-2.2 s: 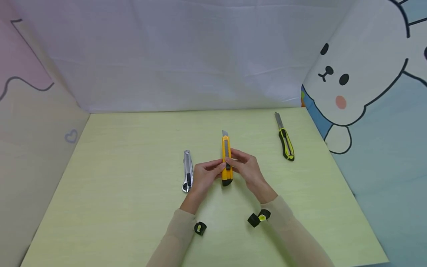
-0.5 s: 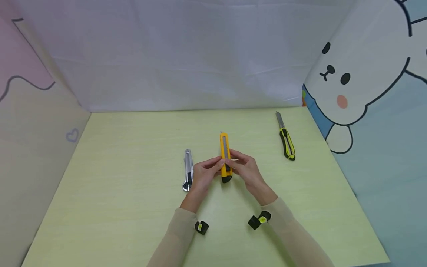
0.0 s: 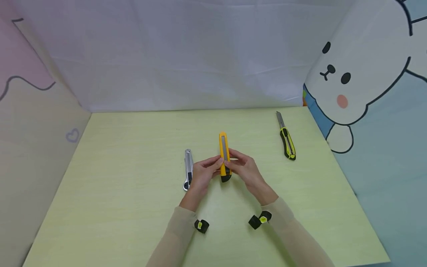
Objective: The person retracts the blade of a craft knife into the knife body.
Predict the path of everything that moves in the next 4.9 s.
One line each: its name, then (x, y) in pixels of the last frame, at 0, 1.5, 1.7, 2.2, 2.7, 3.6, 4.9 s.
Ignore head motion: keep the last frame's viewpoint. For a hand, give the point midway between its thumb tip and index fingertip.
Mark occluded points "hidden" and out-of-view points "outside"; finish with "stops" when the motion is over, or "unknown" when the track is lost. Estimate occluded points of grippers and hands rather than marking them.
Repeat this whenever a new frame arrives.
orange craft knife: (225, 156) (223, 161) (222, 162) (221, 166) stops
left hand: (221, 158) (221, 162) (220, 163) (218, 166) stops
right hand: (224, 155) (224, 159) (224, 161) (222, 164) (221, 165) (222, 167) (244, 153)

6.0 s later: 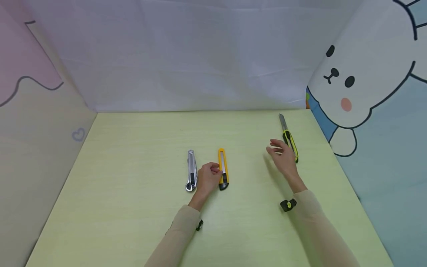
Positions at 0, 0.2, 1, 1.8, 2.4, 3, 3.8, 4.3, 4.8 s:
right hand: (268, 144) (273, 143) (291, 139) (292, 143) (290, 144) (289, 144) (289, 142) (289, 140) (286, 139)

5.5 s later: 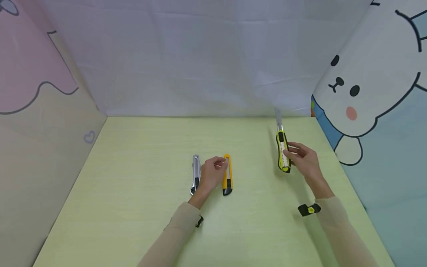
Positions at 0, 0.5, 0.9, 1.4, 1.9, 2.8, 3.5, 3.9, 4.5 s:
black and lime-green craft knife: (283, 149) (277, 150) (273, 151) (267, 154) (260, 156) (252, 160) (252, 163) (256, 166) (256, 168)
left hand: (226, 162) (231, 160) (235, 159) (238, 159) (244, 159) (249, 162) (249, 165) (253, 168) (253, 170)
right hand: (285, 146) (279, 148) (275, 149) (269, 152) (262, 154) (254, 159) (255, 158) stops

